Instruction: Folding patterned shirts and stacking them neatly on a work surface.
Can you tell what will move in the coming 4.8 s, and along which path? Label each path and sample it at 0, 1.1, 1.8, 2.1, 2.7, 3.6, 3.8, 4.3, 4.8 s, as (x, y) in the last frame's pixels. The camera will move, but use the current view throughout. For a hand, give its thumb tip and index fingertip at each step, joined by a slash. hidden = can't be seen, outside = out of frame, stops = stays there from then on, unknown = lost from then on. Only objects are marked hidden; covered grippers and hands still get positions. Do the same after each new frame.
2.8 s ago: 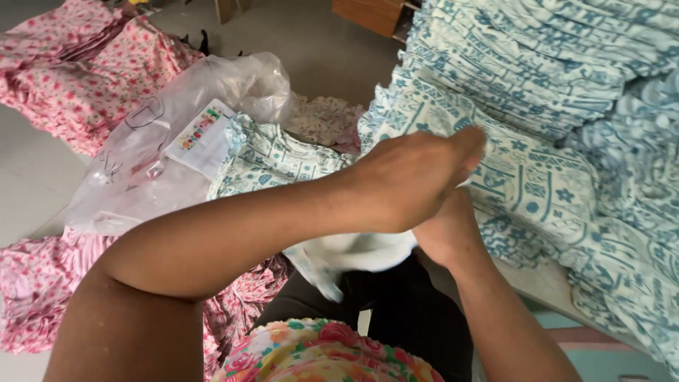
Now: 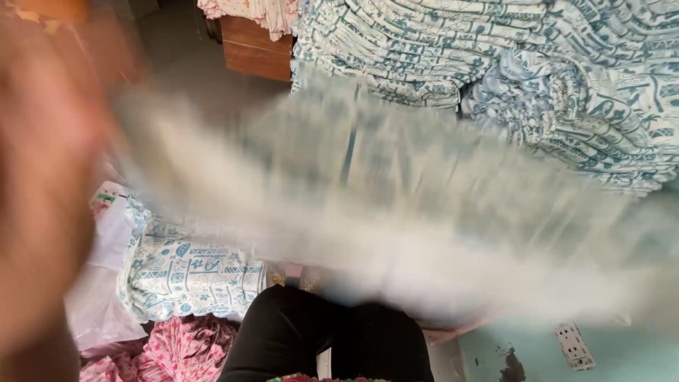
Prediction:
white and teal patterned shirt: (393, 202) (386, 198) (363, 199) (333, 213) (338, 214) (345, 194) (354, 199) (357, 202) (365, 168)
white and teal patterned shorts: (529, 234) (529, 234) (529, 234) (529, 234) (529, 234) (529, 234) (529, 234) (535, 241) (580, 244)
left hand: (123, 323)/(147, 294) (317, 131)/(311, 129) (295, 95)/(301, 96) (298, 108)/(311, 84) (306, 141)/(309, 130) (321, 141)/(324, 129) (311, 143)/(310, 124) (320, 145)/(314, 119) (526, 226)/(557, 252)
right hand: (632, 364)/(609, 344) (516, 170)/(510, 163) (434, 146)/(431, 141) (320, 131)/(340, 95) (344, 110)/(342, 111) (402, 169)/(405, 150) (430, 170)/(430, 152) (594, 266)/(620, 281) (611, 236)/(630, 223)

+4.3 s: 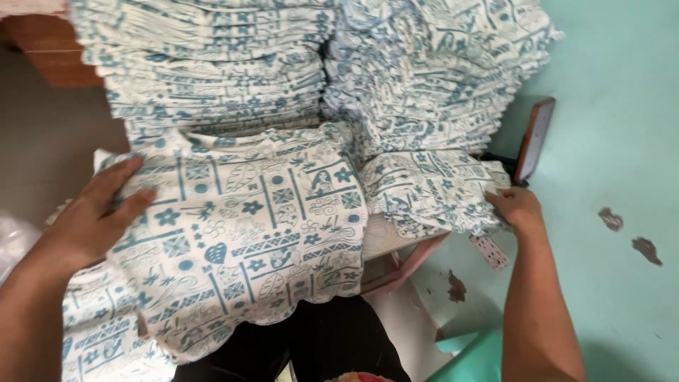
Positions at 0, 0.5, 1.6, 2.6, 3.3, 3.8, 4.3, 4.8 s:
white and teal patterned shirt: (239, 233) (200, 222) (200, 222) (242, 303) (170, 248) (163, 262) (127, 268) (127, 268)
white and teal patterned shirt: (101, 329) (101, 329) (101, 329) (101, 329) (101, 329) (101, 329) (60, 354) (56, 366)
white and teal patterned shorts: (435, 189) (459, 232) (236, 187) (237, 183) hidden hidden hidden hidden
left hand: (151, 191)/(137, 155) (402, 230)/(441, 244) (131, 207)/(130, 162) outside (92, 171)/(86, 143) (126, 183)/(128, 158) (158, 348)/(158, 347) (109, 349)/(123, 347)
right hand: (486, 193)/(508, 198) (485, 199)/(497, 182) (308, 154)/(309, 138) (380, 316)/(367, 313) (336, 149)/(334, 138) (295, 174)/(301, 146) (384, 207)/(382, 221) (375, 213)/(373, 227)

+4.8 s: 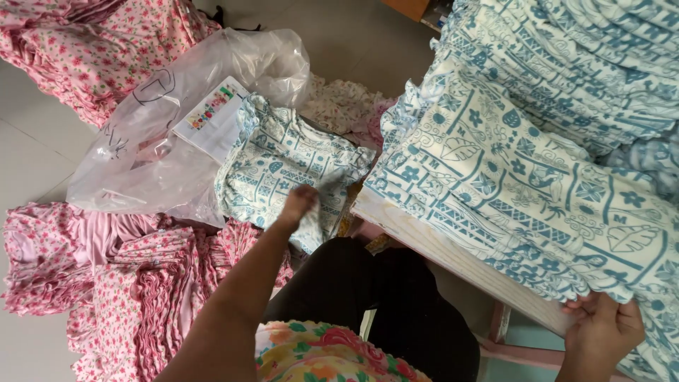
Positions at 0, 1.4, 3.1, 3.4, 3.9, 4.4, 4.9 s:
white and teal patterned shirt: (292, 175) outside (554, 286) (546, 238) (509, 214) (555, 187) (612, 187)
left hand: (314, 191)/(319, 198) outside/(571, 299) (410, 241)/(414, 245) (409, 235)/(405, 240) (519, 64)/(528, 61) (583, 28)/outside outside
right hand: (603, 293)/(589, 302) outside outside (649, 380)/(624, 348) (593, 162)/(603, 151) outside outside

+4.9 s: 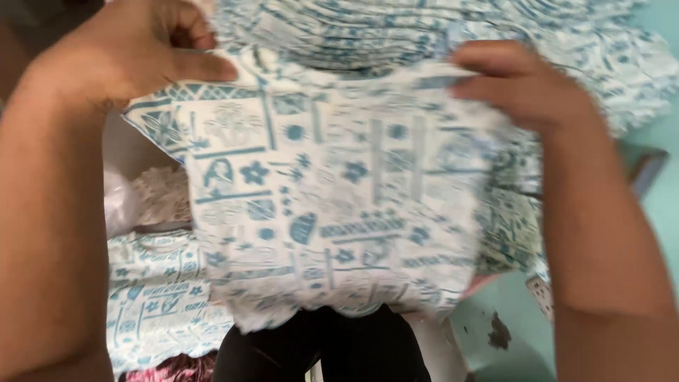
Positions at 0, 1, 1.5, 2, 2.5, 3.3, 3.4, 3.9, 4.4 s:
white and teal patterned shirt: (339, 191) (318, 222) (325, 253) (325, 253) (325, 253) (316, 257) (322, 247) (325, 278) (322, 177)
white and teal patterned shorts: (509, 228) (524, 230) (587, 136) (391, 75) (325, 184) (322, 185) (322, 185) (322, 185) hidden
left hand: (235, 76)/(206, 73) (295, 189)/(290, 159) (307, 187)/(316, 156) (248, 168)/(348, 165) (246, 166)/(206, 123) (214, 247)/(203, 252) (229, 272)/(203, 286) outside (214, 130)/(219, 107)
right hand: (454, 92)/(452, 85) (589, 249)/(603, 244) (667, 105)/(677, 92) outside (423, 193)/(406, 169) (440, 244)/(438, 246) (417, 272)/(424, 278) (464, 331)/(452, 312) (442, 172)/(433, 153)

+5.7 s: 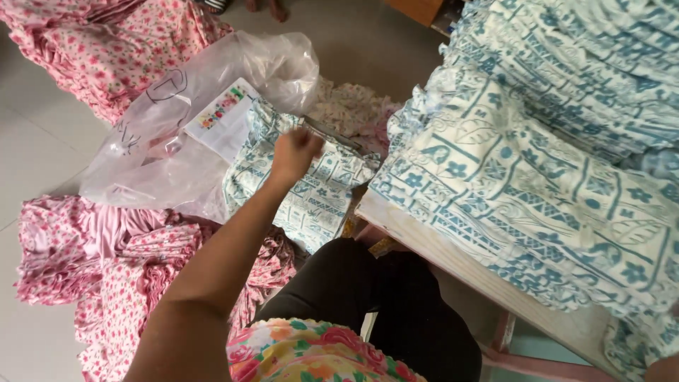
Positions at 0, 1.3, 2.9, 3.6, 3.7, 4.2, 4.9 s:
white and teal patterned shirt: (297, 186) (366, 247) hidden (534, 282) (542, 263) (539, 228) (625, 202)
left hand: (322, 147)/(323, 158) (368, 142)/(363, 152) unknown
right hand: (635, 371)/(637, 322) (430, 317)/(459, 247) unknown

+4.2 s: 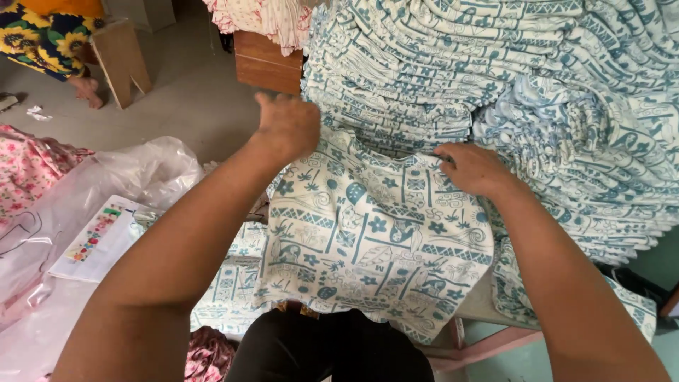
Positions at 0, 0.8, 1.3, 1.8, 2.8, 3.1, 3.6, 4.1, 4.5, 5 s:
white and teal patterned shirt: (377, 233) (386, 201) (367, 227) (361, 221) (370, 243) (370, 243) (370, 243) (370, 243) (369, 253) (362, 284)
white and teal patterned shorts: (525, 281) (525, 281) (525, 281) (574, 288) (607, 354) (511, 236) (393, 180) (380, 179) stops
left hand: (306, 132)/(307, 128) (340, 94)/(326, 81) (352, 130)/(353, 105) (356, 169)/(354, 147) (646, 256)/outside (467, 148)/(519, 162) (311, 170)/(326, 144) (288, 178)/(289, 147) (287, 261)/(270, 271) (230, 317)/(217, 323)
right hand: (443, 164)/(434, 153) (511, 128)/(509, 128) (485, 146)/(484, 142) (630, 317)/(654, 328) outside (556, 325)/(533, 279) (446, 179)/(456, 164) (493, 190)/(495, 187) (463, 295)/(460, 290) (527, 327)/(528, 301)

